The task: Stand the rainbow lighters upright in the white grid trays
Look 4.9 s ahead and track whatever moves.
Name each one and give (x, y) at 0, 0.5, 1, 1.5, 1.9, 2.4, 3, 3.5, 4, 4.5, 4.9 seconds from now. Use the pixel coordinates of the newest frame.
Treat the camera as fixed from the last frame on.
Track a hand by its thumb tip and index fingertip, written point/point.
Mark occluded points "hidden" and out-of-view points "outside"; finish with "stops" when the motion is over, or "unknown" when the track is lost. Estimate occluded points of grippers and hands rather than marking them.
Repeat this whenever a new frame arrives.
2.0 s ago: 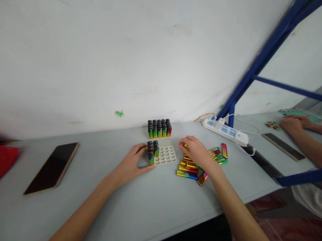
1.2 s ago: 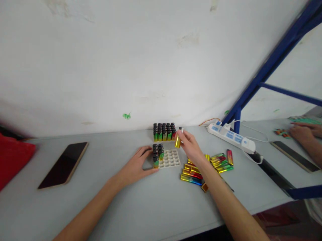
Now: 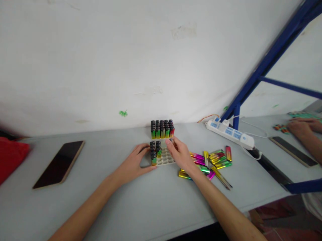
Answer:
silver-gold lighter: hidden (166, 156) (160, 155) (159, 155) (159, 155) (159, 155) (159, 155) (159, 155) (159, 155) hidden hidden
magenta-gold lighter: (198, 157) (198, 157) (198, 157) (195, 154) (187, 141) (169, 140) (173, 147) (172, 149) (166, 152) (161, 158) (162, 158)
right hand: (164, 140)/(170, 149) (158, 152)/(170, 159) (155, 160)/(163, 160) (193, 155)/(193, 157) (180, 138)/(183, 141) (163, 138)/(168, 147) (165, 145)/(172, 155) (164, 148)/(171, 157) (162, 151)/(169, 158) (156, 164)/(160, 164) (157, 164)/(161, 162)

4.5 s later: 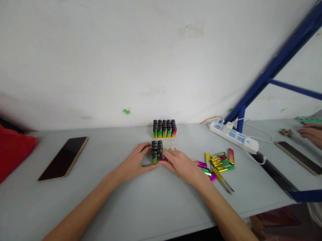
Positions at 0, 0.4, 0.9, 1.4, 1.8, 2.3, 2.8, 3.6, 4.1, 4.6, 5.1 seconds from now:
white grid tray, partly filled: (163, 153) (163, 153) (163, 153) (163, 153) (163, 153) (161, 157) (157, 153) stops
magenta-gold lighter: (163, 157) (163, 157) (154, 156) stops
blue-gold lighter: (184, 178) (184, 178) (184, 178) (184, 178) (186, 178) (176, 160) (168, 139) (169, 146) (170, 146) (165, 143) (159, 144)
left hand: (156, 165)/(156, 150) (156, 165)/(156, 150) (156, 165)/(155, 149) (157, 164)/(155, 150) (157, 165)/(156, 150) (157, 165)/(156, 150) (150, 162)/(150, 149) stops
right hand: (157, 163)/(161, 163) (157, 163)/(162, 161) (162, 161)/(168, 164) (194, 186)/(189, 204) (188, 180)/(184, 175) (180, 158)/(176, 157) (164, 131)/(165, 139) (165, 133)/(168, 151) (167, 132)/(166, 149) (163, 138)/(164, 139) (157, 142)/(157, 141)

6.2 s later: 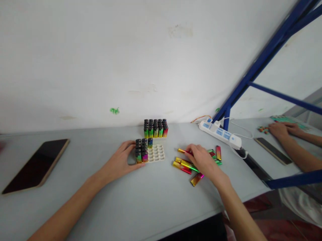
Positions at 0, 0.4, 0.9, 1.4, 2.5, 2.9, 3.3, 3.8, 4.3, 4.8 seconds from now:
magenta-gold lighter: (184, 152) (165, 133) (165, 136) (166, 145) (153, 146) (151, 145) stops
silver-gold lighter: (197, 157) (197, 157) (197, 157) (197, 157) (197, 157) (197, 156) (197, 156) (178, 133) (166, 141) (168, 144)
right hand: (186, 153)/(186, 154) (165, 128)/(166, 132) (159, 133)/(159, 141) (157, 142)/(165, 152) (150, 149)/(153, 149) (175, 143)/(175, 146) (195, 158)/(197, 158) (175, 131)/(178, 130) (168, 131)/(167, 136) (166, 132)/(170, 150)

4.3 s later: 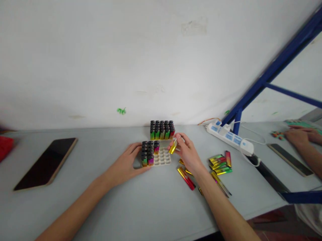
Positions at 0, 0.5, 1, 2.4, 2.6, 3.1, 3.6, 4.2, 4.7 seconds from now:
silver-gold lighter: (174, 146) (175, 148) (174, 147) (156, 151) stops
green-gold lighter: (223, 171) (223, 171) (223, 171) (223, 171) (223, 171) (223, 171) (223, 171) (209, 163) (201, 158)
silver-gold lighter: (221, 184) (221, 184) (221, 184) (221, 184) (217, 182) (196, 171) (197, 167) stops
red-gold lighter: (228, 159) (228, 159) (228, 159) hidden (222, 151) (197, 145) stops
right hand: (175, 134)/(173, 139) (172, 135)/(176, 154) (173, 136)/(167, 150) (210, 155)/(215, 149) (205, 160)/(207, 151) (186, 152)/(187, 145) (200, 141)/(199, 139) (185, 161)/(187, 147) (205, 162)/(200, 159)

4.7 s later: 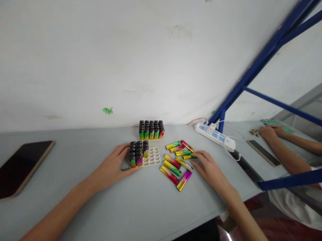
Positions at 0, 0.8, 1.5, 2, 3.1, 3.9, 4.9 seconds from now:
green-gold lighter: (190, 157) (162, 143) (163, 147) hidden (145, 154) stops
red-gold lighter: (177, 148) hidden hidden hidden hidden (179, 147) (161, 150)
right hand: (193, 160)/(189, 157) (164, 129)/(162, 139) (159, 137)/(164, 152) unknown

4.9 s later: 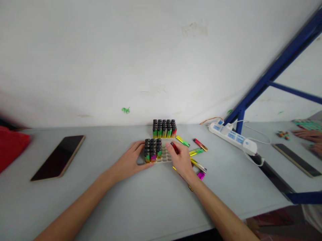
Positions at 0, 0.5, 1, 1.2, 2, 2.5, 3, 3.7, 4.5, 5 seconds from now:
red-gold lighter: (175, 147) (174, 147) (164, 156) (161, 154) (158, 157) stops
green-gold lighter: (183, 141) (183, 141) (183, 141) (183, 141) (183, 141) (187, 139) (181, 135) (181, 140) (170, 145) (165, 145)
right hand: (164, 142)/(173, 154) (167, 145)/(166, 152) (159, 157)/(163, 159) (156, 159)/(161, 157) (186, 143)/(187, 142) (187, 134)/(188, 134) (172, 127)/(175, 139) (170, 136)/(177, 148) (165, 142)/(168, 150) (160, 150)/(163, 149)

